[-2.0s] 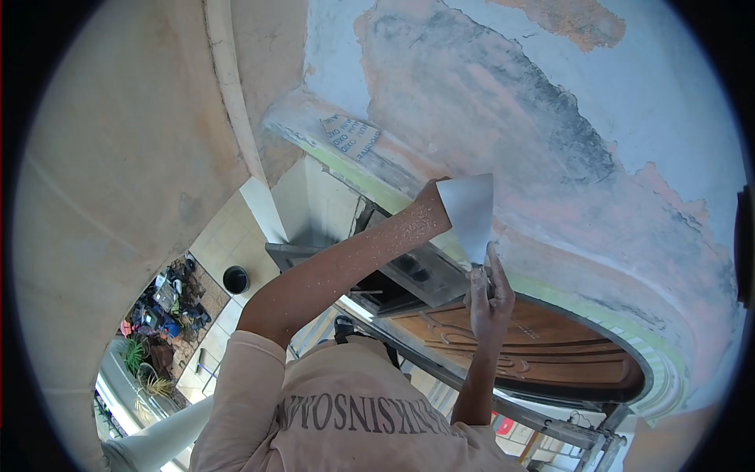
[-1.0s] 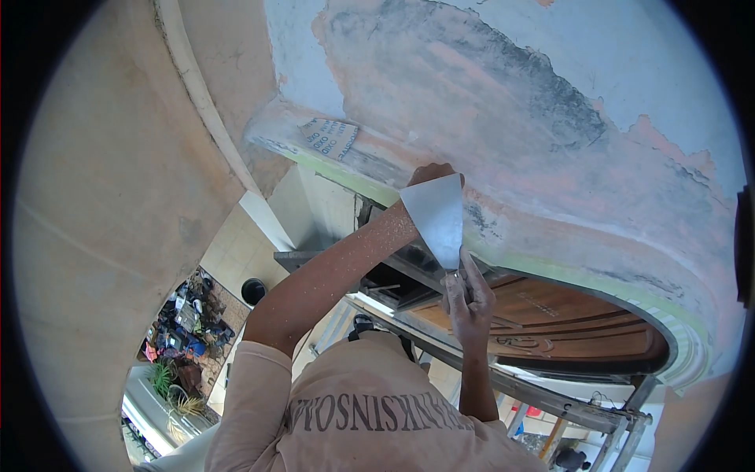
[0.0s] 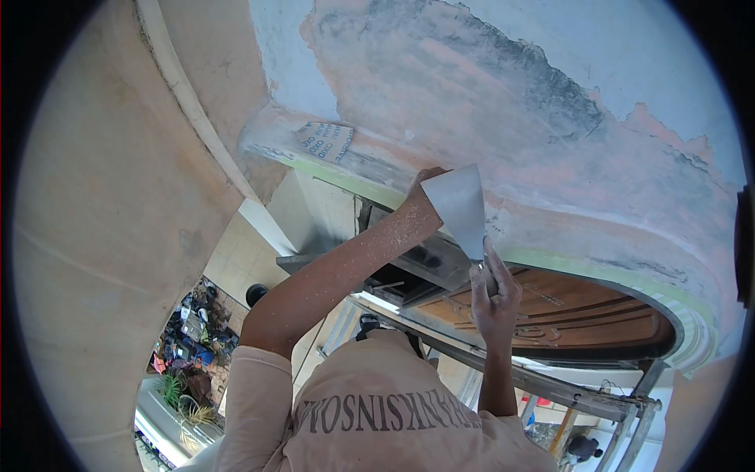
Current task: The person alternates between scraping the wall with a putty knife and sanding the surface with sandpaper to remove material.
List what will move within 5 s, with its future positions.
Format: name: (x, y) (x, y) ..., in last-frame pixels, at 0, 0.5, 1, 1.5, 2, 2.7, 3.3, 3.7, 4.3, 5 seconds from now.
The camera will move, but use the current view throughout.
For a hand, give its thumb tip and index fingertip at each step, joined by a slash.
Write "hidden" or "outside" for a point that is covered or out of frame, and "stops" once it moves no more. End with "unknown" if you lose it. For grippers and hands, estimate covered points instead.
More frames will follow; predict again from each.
metal putty knife with wooden handle: (466, 227) (425, 257) (468, 233) (476, 243) (479, 250) (441, 249) (550, 232) (577, 215) (556, 218) (545, 232)
left hand: (462, 204)/(461, 197) (451, 203)/(449, 195) (462, 213)/(462, 205) (449, 209)/(448, 204) (457, 202)/(453, 202) (442, 189)/(433, 187) (444, 204)/(446, 198) (470, 228)/(474, 216) (386, 218)/(388, 204) (442, 182)/(447, 135)
right hand: (474, 274)/(484, 246) (459, 295)/(463, 263) (479, 280)/(491, 250) (482, 290)/(494, 263) (474, 293)/(487, 273) (451, 286)/(460, 263) (528, 271)/(543, 252) (560, 257)/(571, 237) (549, 261)/(561, 240) (540, 275)/(551, 254)

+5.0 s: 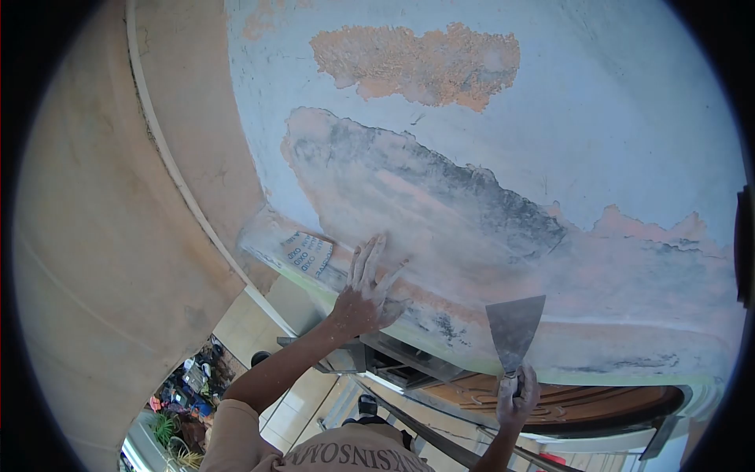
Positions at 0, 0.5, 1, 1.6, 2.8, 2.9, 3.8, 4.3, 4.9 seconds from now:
metal putty knife with wooden handle: (513, 342) (500, 353) (497, 348) (507, 347) (507, 259) (510, 230) (503, 209) stops
left hand: (407, 302)/(408, 260) (415, 306)/(411, 260) (416, 307)/(409, 261) (409, 307)/(406, 258) (404, 290)/(400, 252) (417, 263)/(416, 226) (480, 192)/(482, 145) (482, 203)/(484, 149) (480, 201)/(481, 145)
right hand: (504, 384)/(518, 363) (499, 390)/(513, 367) (495, 383)/(513, 361) (496, 386)/(512, 364) (491, 319)/(517, 281) (492, 294)/(517, 254) (484, 267)/(530, 220) stops

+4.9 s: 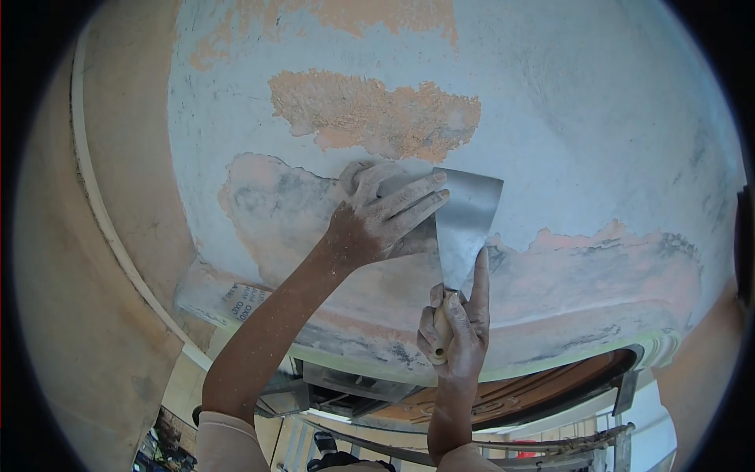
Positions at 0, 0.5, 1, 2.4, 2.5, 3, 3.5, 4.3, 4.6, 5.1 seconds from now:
metal putty knife with wooden handle: (460, 245) (457, 242) (456, 240) (527, 296) (525, 294) (529, 296) (474, 237) (479, 245) (474, 235) (478, 222)
left hand: (436, 242)/(439, 194) (434, 236)/(436, 190) (433, 232)/(436, 190) (479, 189)/(491, 143) (477, 210)/(502, 170) (465, 197)/(477, 143) (447, 219)/(469, 204) (448, 232)/(464, 208) (442, 216)/(460, 191) (450, 204)/(463, 179)
right hand: (453, 297)/(481, 251) (452, 294)/(478, 249) (448, 293)/(471, 248) (499, 344)/(533, 325) (497, 344)/(531, 325) (503, 345)/(528, 308) (476, 302)/(485, 256) (480, 308)/(491, 261) (473, 296)/(485, 248) (477, 284)/(490, 241)

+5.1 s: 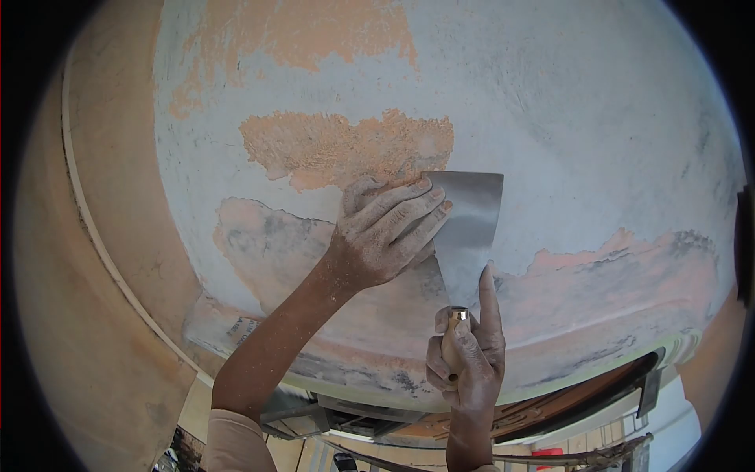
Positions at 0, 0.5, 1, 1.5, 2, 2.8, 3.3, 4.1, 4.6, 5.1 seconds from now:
metal putty knife with wooden handle: (462, 254) (465, 244) (464, 252) (459, 242) (463, 256) (469, 257) (467, 247) (472, 244) (474, 241) (480, 259)
right hand: (461, 322)/(480, 271) (464, 322)/(484, 267) (467, 327)/(482, 276) (456, 321)/(478, 268) (461, 329)/(479, 279) (469, 324)/(481, 272) (468, 319)/(481, 269) (473, 321)/(486, 270) (477, 318)/(490, 267) (479, 328)/(495, 276)

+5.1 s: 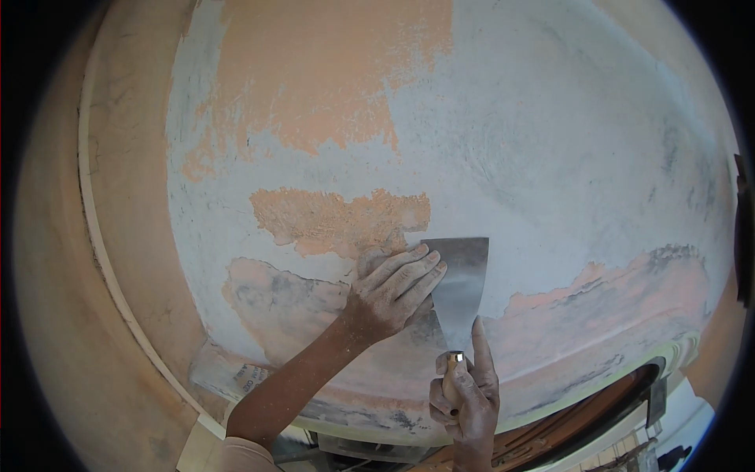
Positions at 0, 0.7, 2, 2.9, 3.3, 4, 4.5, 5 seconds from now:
metal putty knife with wooden handle: (458, 307) (455, 305) (453, 302) (449, 302) (446, 294) (443, 292) (451, 292) (459, 299)
left hand: (433, 297)/(441, 268) (431, 289)/(440, 262) (432, 300)/(436, 268) (430, 300)/(431, 265) (428, 290)/(430, 257) (422, 287)/(428, 259) (430, 286)/(437, 257) (435, 291)/(443, 262)

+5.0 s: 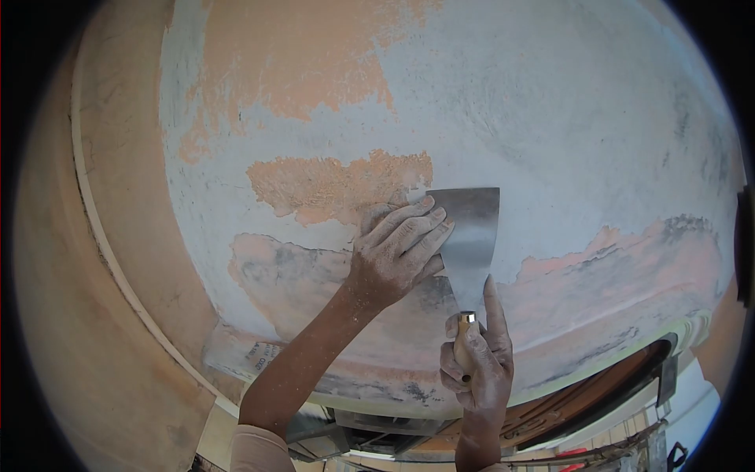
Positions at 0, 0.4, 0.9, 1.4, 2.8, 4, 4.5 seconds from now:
metal putty knife with wooden handle: (467, 263) (467, 256) (470, 259) (472, 245) (467, 253) (470, 255) (467, 241)
left hand: (442, 256)/(448, 223) (446, 252)/(451, 217) (448, 251)/(452, 219) (449, 239)/(451, 206) (441, 246)/(445, 218) (444, 244)/(449, 216) (429, 218)/(446, 197)
right hand: (473, 326)/(484, 280) (472, 324)/(486, 277) (475, 324)/(486, 278) (479, 315)/(494, 266) (469, 315)/(486, 267) (478, 320)/(491, 270) (471, 306)/(486, 255)

